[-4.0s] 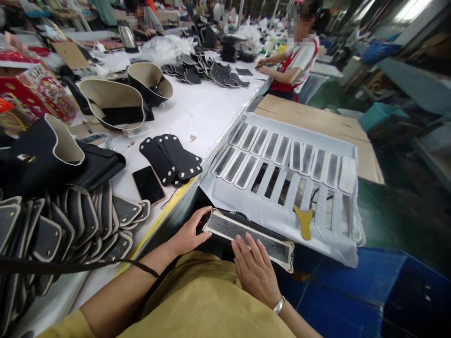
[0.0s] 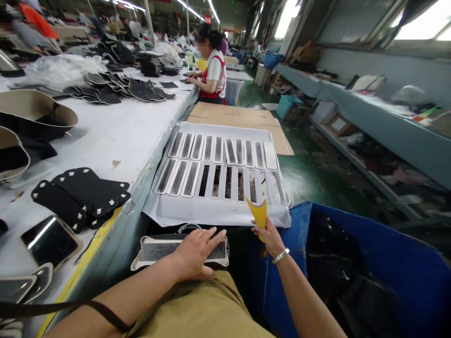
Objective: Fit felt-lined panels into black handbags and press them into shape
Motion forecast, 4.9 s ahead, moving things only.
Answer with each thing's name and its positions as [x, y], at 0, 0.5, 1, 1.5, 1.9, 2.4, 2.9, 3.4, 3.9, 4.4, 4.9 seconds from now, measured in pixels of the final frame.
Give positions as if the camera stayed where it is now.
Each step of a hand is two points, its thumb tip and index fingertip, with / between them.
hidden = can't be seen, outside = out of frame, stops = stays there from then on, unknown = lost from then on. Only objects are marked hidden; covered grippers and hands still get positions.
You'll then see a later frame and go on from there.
yellow plastic scraper: [259, 216] [246, 248] [245, 249] [244, 253] [241, 251] [240, 247] [239, 246] [237, 245] [237, 246] [244, 251] [248, 247]
left hand: [212, 274]/[224, 234] [213, 278]/[229, 249] [208, 274]/[221, 246] [225, 213]/[228, 223] [224, 224]/[225, 233] [218, 230]/[209, 235] [217, 233]/[207, 238] [215, 233]/[205, 238] [217, 237]/[213, 247] [218, 245]/[220, 236] [222, 239]/[219, 245]
right hand: [254, 226]/[256, 220] [252, 236]/[252, 255] [227, 230]/[233, 239] [227, 228]/[231, 236] [224, 229]/[228, 237] [220, 228]/[226, 235] [219, 232]/[224, 237] [219, 233]/[223, 237] [219, 234]/[225, 237] [224, 239]/[233, 246] [238, 228]/[242, 240]

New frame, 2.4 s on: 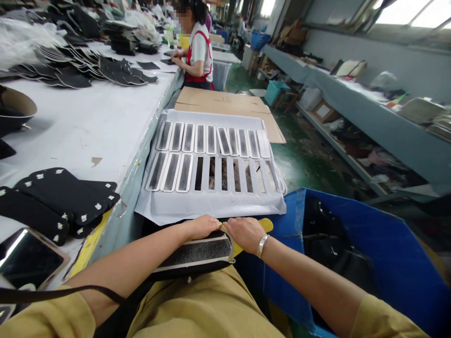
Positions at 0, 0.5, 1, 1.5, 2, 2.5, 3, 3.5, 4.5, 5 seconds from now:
black handbag with grey felt panel: [190, 254] [194, 257] [196, 258] [195, 256] [193, 260] [194, 256] [185, 255] [183, 262] [182, 261] [184, 257]
yellow plastic scraper: [243, 238] [244, 238] [244, 237] [245, 236] [252, 244] [253, 239] [219, 228] [168, 236] [142, 239] [142, 238]
left hand: [223, 226]/[215, 233] [222, 230]/[212, 236] [220, 230]/[211, 236] [222, 234]/[219, 243] [225, 242]/[225, 232] [227, 236]/[224, 240] [134, 221]/[152, 220] [116, 243]/[151, 238] [108, 245]/[149, 237] [117, 247]/[145, 241]
right hand: [225, 224]/[231, 230] [224, 228]/[229, 232] [224, 229]/[228, 232] [224, 230]/[229, 232] [230, 235]/[238, 240] [243, 222]/[247, 233] [209, 214]/[213, 221] [156, 229]/[166, 229] [124, 239]/[143, 235] [124, 242]/[142, 237]

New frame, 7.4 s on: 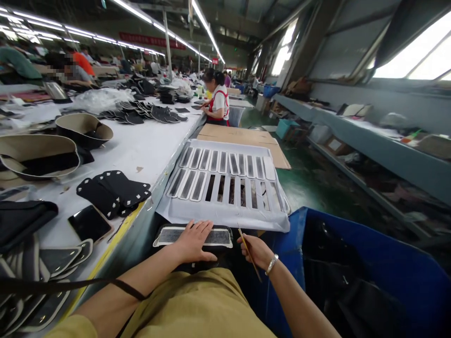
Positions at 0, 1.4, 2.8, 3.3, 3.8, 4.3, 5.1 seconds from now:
yellow plastic scraper: [249, 253] [243, 246] [242, 246] [241, 247] stops
left hand: [215, 258]/[214, 225] [229, 250]/[233, 217] [225, 240]/[235, 221] [226, 268]/[232, 226] [221, 238]/[233, 225] [220, 237]/[233, 225] [231, 263]/[230, 224]
right hand: [243, 234]/[240, 242] [244, 249]/[241, 245] [238, 249]/[238, 244] [237, 249]/[237, 245] [236, 249]/[237, 245] stops

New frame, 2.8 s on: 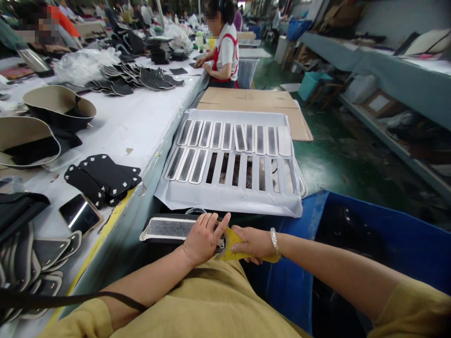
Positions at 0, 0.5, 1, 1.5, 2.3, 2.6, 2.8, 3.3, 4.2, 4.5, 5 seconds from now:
yellow plastic scraper: [237, 245] [236, 246] [236, 245] [236, 246] [234, 247] [233, 244] [232, 240] [264, 232] [241, 212] stops
left hand: [218, 236]/[230, 214] [217, 269]/[225, 221] [213, 234]/[228, 220] [211, 233]/[226, 220] [223, 264]/[224, 219] [222, 261]/[223, 218] [221, 254]/[223, 217] [214, 252]/[216, 215] [217, 249]/[223, 221] stops
right hand: [232, 249]/[233, 241] [230, 249]/[232, 242] [229, 248]/[232, 242] [227, 247]/[231, 242] [225, 248]/[229, 242] [224, 244]/[229, 240] [225, 241]/[230, 238] [249, 231]/[250, 235] [235, 205]/[233, 207] [236, 201]/[233, 203] [230, 202]/[229, 203]

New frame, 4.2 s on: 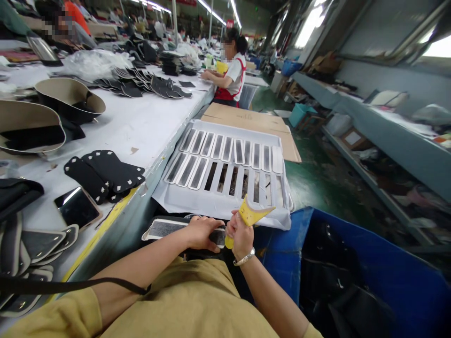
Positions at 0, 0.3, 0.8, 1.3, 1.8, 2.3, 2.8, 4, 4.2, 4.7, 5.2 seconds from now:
yellow plastic scraper: [245, 218] [247, 216] [245, 215] [259, 210] [235, 206] [229, 222] [203, 255] [153, 251] [162, 251] [154, 251] [143, 252]
left hand: [219, 251]/[225, 226] [218, 251]/[225, 226] [218, 250]/[223, 225] [217, 250]/[220, 222] [216, 247]/[218, 224] [208, 249]/[218, 222] [148, 246]/[151, 208] [152, 237]/[154, 209] [156, 238]/[157, 213] [161, 234]/[159, 213] [159, 231]/[157, 214]
right hand: [241, 210]/[238, 212] [243, 207]/[239, 208] [237, 207]/[235, 209] [239, 205]/[235, 207] [226, 200]/[224, 203] [219, 221]/[217, 224] [195, 251]/[193, 266] [141, 243]/[141, 263] [150, 245]/[151, 265] [145, 245]/[143, 264] [134, 244]/[132, 262]

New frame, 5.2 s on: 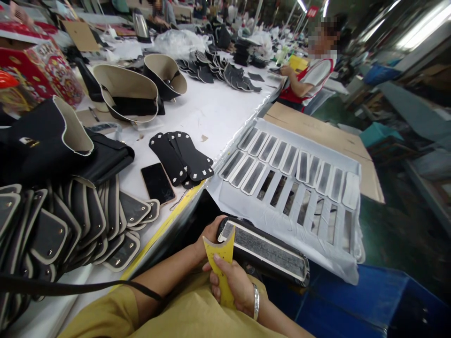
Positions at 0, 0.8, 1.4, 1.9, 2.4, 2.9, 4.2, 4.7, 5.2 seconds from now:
black handbag with grey felt panel: [262, 252] [265, 252] [267, 251] [267, 250] [267, 253] [267, 255] [268, 262] [262, 258] [263, 262]
yellow plastic scraper: [222, 264] [219, 259] [219, 260] [221, 261] [222, 262] [225, 263] [260, 236] [247, 231] [233, 225]
left hand: [229, 240]/[228, 220] [211, 229]/[221, 222] [206, 211]/[231, 213] [217, 211]/[234, 216] [220, 213]/[233, 219] [220, 214]/[232, 219] [217, 236]/[223, 222] [218, 231]/[223, 221] [210, 242]/[218, 221]
right hand: [216, 253]/[207, 267] [217, 246]/[205, 258] [218, 245]/[204, 256] [219, 247]/[206, 255] [219, 248]/[205, 255] [221, 250]/[206, 257] [248, 228]/[245, 227] unknown

